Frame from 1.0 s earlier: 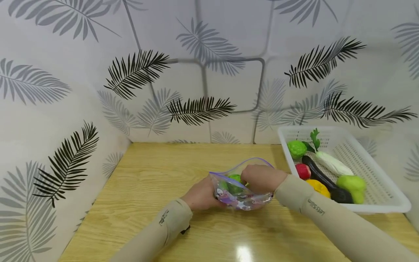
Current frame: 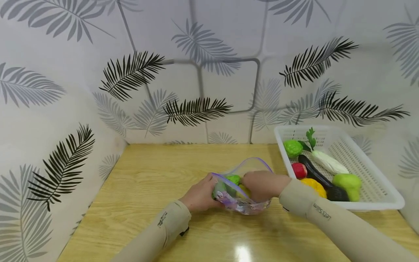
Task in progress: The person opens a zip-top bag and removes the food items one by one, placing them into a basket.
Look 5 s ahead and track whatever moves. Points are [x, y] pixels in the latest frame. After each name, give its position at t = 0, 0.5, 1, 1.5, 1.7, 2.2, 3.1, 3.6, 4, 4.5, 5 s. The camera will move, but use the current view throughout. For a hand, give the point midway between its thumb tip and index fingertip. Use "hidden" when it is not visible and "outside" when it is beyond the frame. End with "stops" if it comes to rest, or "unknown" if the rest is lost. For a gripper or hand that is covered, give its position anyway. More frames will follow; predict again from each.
small yellow pear: [244, 191] [257, 169] [308, 154] [326, 160] [325, 166] stops
green custard apple with dark markings: [232, 183] [232, 183] [232, 183] [232, 183] [232, 183] [232, 183] [238, 186] [239, 188] [246, 179] [286, 155] [306, 150]
right hand: [247, 188] [253, 167] [299, 153] [314, 154] [317, 153] [284, 157] [238, 181] [236, 185] [242, 176] [281, 150] [298, 146]

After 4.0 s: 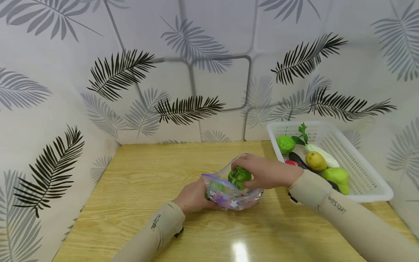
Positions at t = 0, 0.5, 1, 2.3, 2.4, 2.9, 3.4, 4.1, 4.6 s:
green custard apple with dark markings: [240, 177] [278, 152] [298, 146] [290, 151] stops
green custard apple: [215, 189] [215, 189] [215, 189] [215, 189] [215, 189] [215, 189] [219, 187] [234, 179] [279, 138]
right hand: [236, 174] [274, 147] [290, 142] [244, 170] [238, 173] [221, 180] [222, 181] [233, 176] [275, 138]

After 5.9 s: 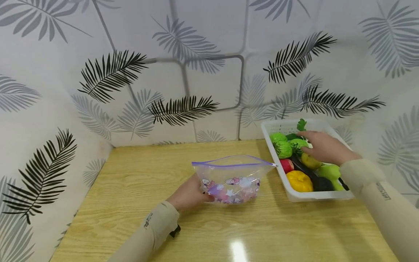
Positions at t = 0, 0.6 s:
clear patterned zip-top bag: [231, 182] [232, 169]
left hand: [215, 182] [209, 166]
right hand: [292, 141] [280, 148]

